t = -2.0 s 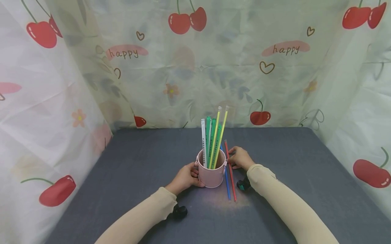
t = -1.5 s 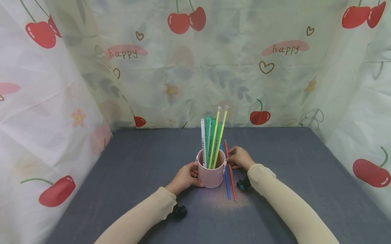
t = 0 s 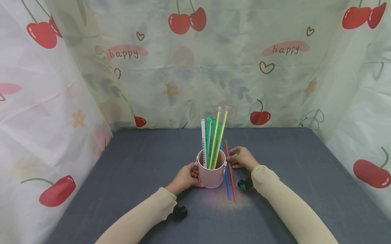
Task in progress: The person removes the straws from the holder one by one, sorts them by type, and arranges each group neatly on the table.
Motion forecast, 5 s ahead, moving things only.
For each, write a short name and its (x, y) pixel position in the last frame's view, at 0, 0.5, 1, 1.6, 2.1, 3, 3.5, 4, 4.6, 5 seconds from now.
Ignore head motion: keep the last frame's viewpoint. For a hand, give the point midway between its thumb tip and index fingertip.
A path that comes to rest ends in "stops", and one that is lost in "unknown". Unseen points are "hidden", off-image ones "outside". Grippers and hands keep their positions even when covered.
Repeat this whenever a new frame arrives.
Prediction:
yellow wrapped straw: (221, 138) (221, 138) (221, 138) (221, 138) (221, 138) (221, 138) (221, 138) (223, 137) (227, 135) (230, 134)
right hand: (228, 154) (229, 146) (229, 135) (225, 133) (222, 137) (219, 139) (219, 140) (221, 139) (225, 136) (228, 133)

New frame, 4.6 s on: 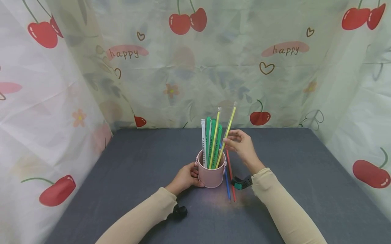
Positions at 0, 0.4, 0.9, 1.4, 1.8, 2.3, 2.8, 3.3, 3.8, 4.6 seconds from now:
yellow wrapped straw: (227, 135) (230, 134) (234, 133) (240, 131) (244, 129) (251, 126) (257, 125) (257, 129) (252, 136) (240, 154)
right hand: (225, 136) (228, 133) (234, 129) (240, 127) (245, 125) (252, 123) (258, 121) (257, 123) (253, 128) (239, 142)

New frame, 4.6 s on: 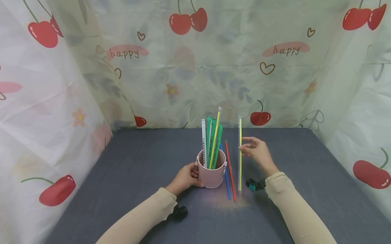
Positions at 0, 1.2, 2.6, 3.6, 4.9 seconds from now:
yellow wrapped straw: (240, 154) (236, 167) (236, 170) stops
right hand: (239, 142) (234, 157) stops

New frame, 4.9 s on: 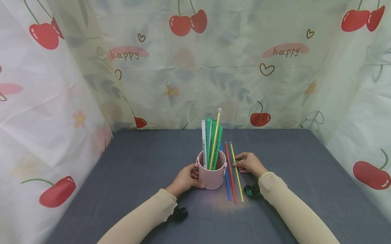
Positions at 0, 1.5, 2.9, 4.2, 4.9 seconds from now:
right hand: (233, 160) (233, 158) (222, 137) (215, 138) (213, 140)

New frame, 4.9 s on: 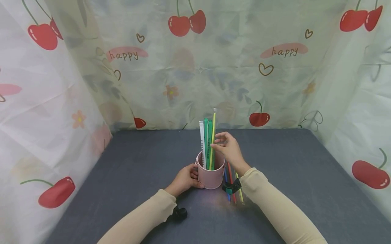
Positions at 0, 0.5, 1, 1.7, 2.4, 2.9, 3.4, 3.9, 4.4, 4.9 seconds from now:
yellow wrapped straw: (213, 139) (213, 139) (213, 139) (214, 139) (216, 139) (216, 139) (217, 139) (220, 137) stops
right hand: (213, 140) (212, 140) (212, 141) (213, 141) (215, 140) (216, 141) (215, 141) (218, 139) stops

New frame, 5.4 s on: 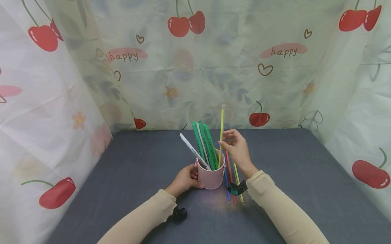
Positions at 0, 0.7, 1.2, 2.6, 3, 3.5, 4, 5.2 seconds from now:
yellow wrapped straw: (221, 136) (222, 136) (223, 134) (235, 126) (244, 122) (254, 120) (252, 126) (243, 151)
right hand: (220, 137) (221, 137) (221, 135) (234, 124) (243, 120) (253, 117) (252, 119) (240, 140)

